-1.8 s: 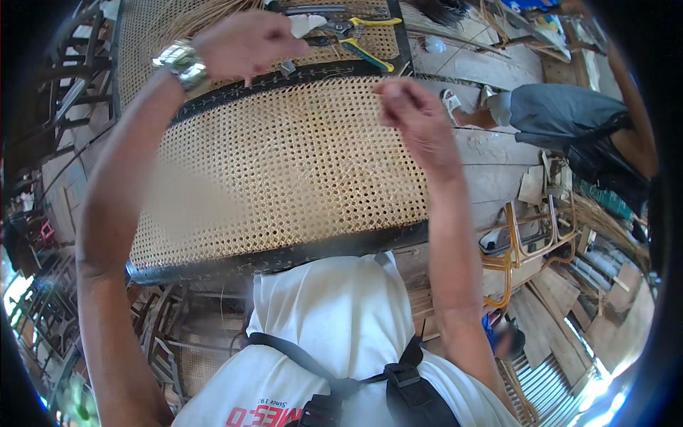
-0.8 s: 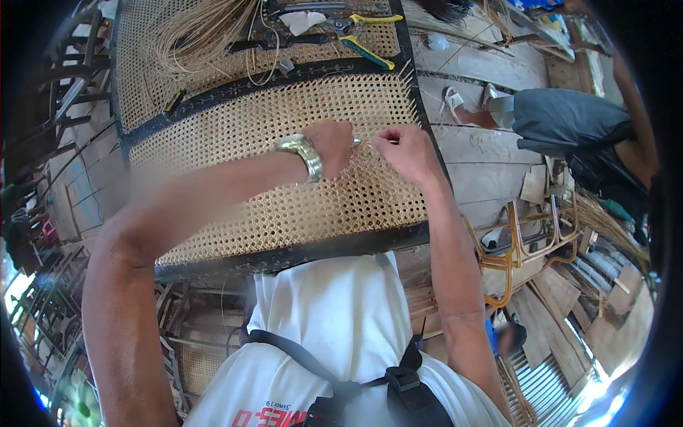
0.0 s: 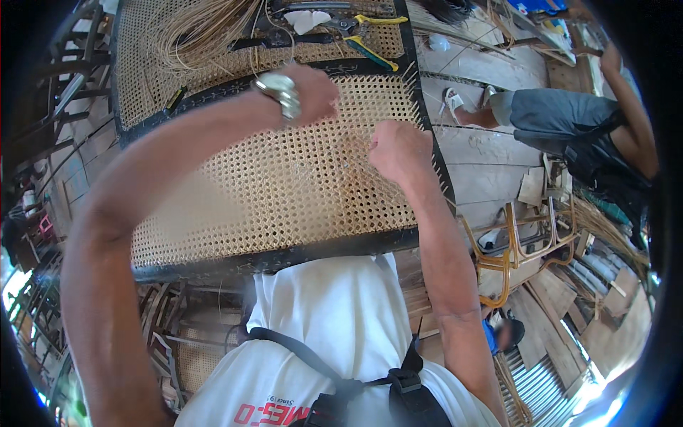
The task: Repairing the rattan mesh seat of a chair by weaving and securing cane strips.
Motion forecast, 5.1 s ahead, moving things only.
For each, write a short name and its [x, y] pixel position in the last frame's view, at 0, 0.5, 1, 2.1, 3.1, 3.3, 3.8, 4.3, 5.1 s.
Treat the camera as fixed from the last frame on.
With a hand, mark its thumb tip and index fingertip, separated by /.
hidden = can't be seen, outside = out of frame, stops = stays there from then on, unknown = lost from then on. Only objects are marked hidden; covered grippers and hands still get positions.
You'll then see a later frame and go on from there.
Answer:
small metal weaving tool: [338, 98] [319, 63] [348, 141] hidden hidden hidden hidden [327, 97] [340, 129]
thin cane strip: [355, 126] [352, 67] [367, 137] [330, 119] [363, 133] [361, 136] [338, 124] [366, 114] [356, 132]
left hand: [336, 112]/[312, 105] [309, 63]/[290, 64] [339, 136]/[322, 134] [298, 85]/[267, 86] [327, 128]/[318, 122] [323, 141]/[313, 142] [320, 102]/[289, 101] [323, 98]/[302, 98] [333, 127]/[322, 132]
right hand: [376, 146]/[383, 144] [381, 97]/[378, 102] [387, 136]/[390, 138] [365, 139]/[375, 140] [381, 132]/[384, 134] [375, 133]/[381, 135] [360, 137]/[367, 137] [375, 114]/[378, 114] [366, 128]/[373, 133]

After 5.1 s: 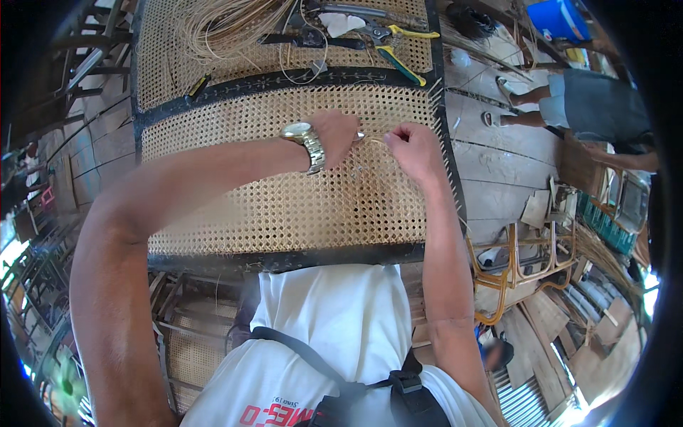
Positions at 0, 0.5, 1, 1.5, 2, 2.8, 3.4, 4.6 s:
small metal weaving tool: [360, 136] [336, 115] [310, 95] [328, 113] [343, 130] [333, 98] hidden [335, 114]
thin cane strip: [375, 140] [355, 125] [364, 80] [370, 130] [356, 127] [367, 103] [357, 125] [350, 115]
left hand: [353, 132]/[341, 136] [334, 106]/[316, 94] [299, 84]/[281, 90] [336, 123]/[329, 116] [358, 116]/[331, 133] [328, 100]/[309, 99] [332, 133]/[324, 124] [318, 109]/[312, 105]
right hand: [385, 136]/[391, 142] [371, 137]/[373, 137] [357, 105]/[354, 102] [391, 126]/[394, 131] [368, 130]/[374, 137] [372, 109]/[374, 116] [366, 120]/[371, 127] [369, 116]/[370, 120]

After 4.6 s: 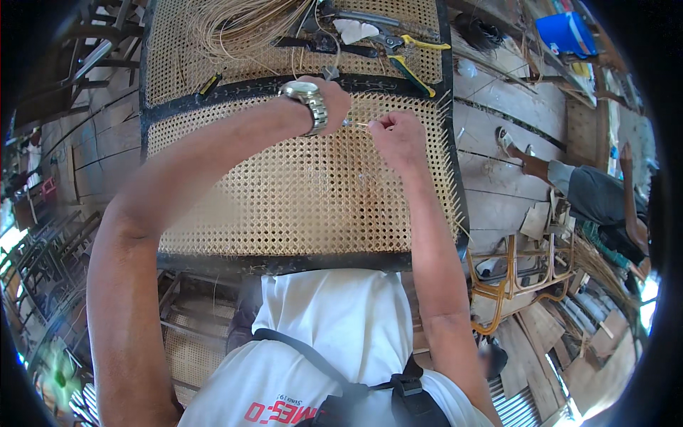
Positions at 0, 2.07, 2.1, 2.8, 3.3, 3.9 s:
small metal weaving tool: [347, 123] [375, 98] [390, 114] [273, 274] [303, 174] [298, 146]
thin cane strip: [361, 124] hidden hidden hidden hidden [328, 112]
left hand: [330, 116]/[324, 112] [362, 123]/[348, 103] [379, 135]/[368, 114] [271, 283]/[262, 290] [309, 184]/[293, 182] [287, 145]/[279, 149]
right hand: [380, 126]/[380, 130] [464, 228]/[469, 235] [465, 228]/[467, 238] [487, 223]/[494, 211] [506, 259]/[513, 257] [339, 120]/[349, 108]

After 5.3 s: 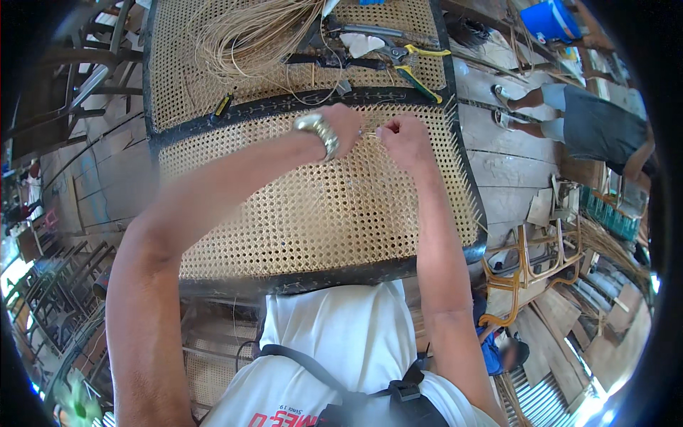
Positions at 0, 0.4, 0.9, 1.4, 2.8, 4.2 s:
small metal weaving tool: [362, 130] [351, 130] [295, 148] [353, 123] [288, 86] [330, 101]
thin cane strip: [371, 131] [359, 129] [336, 103] [362, 125] [326, 103] [345, 114]
left hand: [343, 139]/[338, 136] [362, 125]/[335, 138] [290, 149]/[277, 151] [345, 122]/[331, 114] [292, 88]/[273, 96] [332, 108]/[306, 107]
right hand: [383, 126]/[386, 133] [367, 129]/[372, 130] [346, 119]/[351, 117] [373, 124]/[377, 129] [348, 125]/[351, 125] [360, 126]/[359, 126]

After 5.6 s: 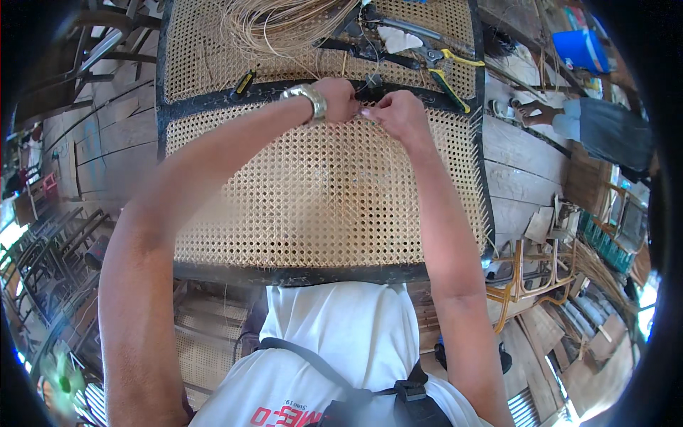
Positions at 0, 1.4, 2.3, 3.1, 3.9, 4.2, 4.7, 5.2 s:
small metal weaving tool: [360, 108] [359, 101] [362, 102] hidden [353, 86] [346, 90] [353, 95] [360, 101]
thin cane strip: [364, 113] [369, 103] [368, 105] [359, 107] [391, 80] [370, 71] [344, 90] [347, 76]
left hand: [364, 110]/[345, 115] [356, 95]/[354, 86] [351, 105]/[344, 101] [356, 103]/[337, 97] [355, 96]/[339, 94] [347, 76]/[327, 93] [258, 85]/[228, 79] [349, 108]/[354, 100]
right hand: [372, 116]/[382, 114] [375, 106]/[383, 108] [372, 108]/[376, 108] [366, 112]/[370, 108] [411, 90]/[418, 86] [414, 76]/[423, 71] [331, 169]/[335, 156] [384, 141]/[387, 136]

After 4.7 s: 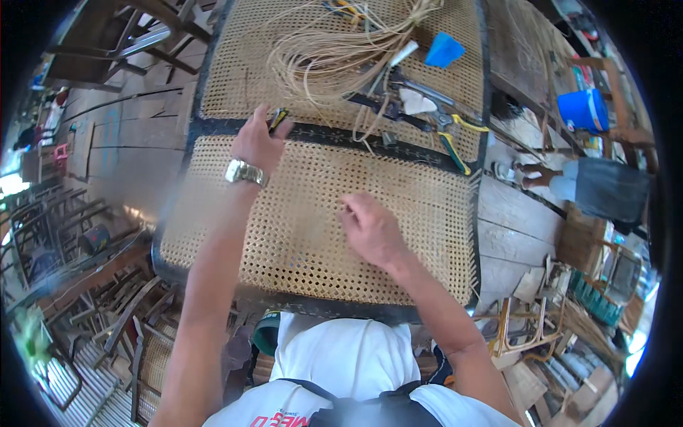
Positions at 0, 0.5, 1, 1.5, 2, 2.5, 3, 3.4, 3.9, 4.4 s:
yellow-handled pruning shears: [448, 126] [448, 126] [448, 126] [448, 126] [465, 142] [394, 184] [389, 176] [448, 132] stops
small metal weaving tool: [369, 148] [375, 154] [368, 135] [366, 135] [364, 135] [366, 134] [368, 132] [373, 144] [378, 141] [361, 144]
thin cane strip: [364, 143] [368, 130] [371, 119] [369, 119] [359, 112] [367, 119] [370, 118] [365, 120] [370, 122] [357, 122]
left hand: [290, 123]/[263, 111] [365, 159]/[370, 153] [367, 145]/[360, 147] [362, 145]/[365, 125] [369, 144]/[360, 143] [366, 143]/[358, 145] [368, 142]/[359, 143] [358, 146]/[366, 139] [368, 151]/[364, 151] [355, 151]/[351, 150]
right hand: [341, 212]/[346, 201] [390, 193]/[394, 189] [373, 156]/[377, 146] [445, 150]/[471, 116] [464, 161]/[470, 133] [407, 169]/[391, 198] [395, 159]/[389, 185] [436, 141]/[463, 127] [378, 161]/[379, 153] [382, 161]/[383, 156]

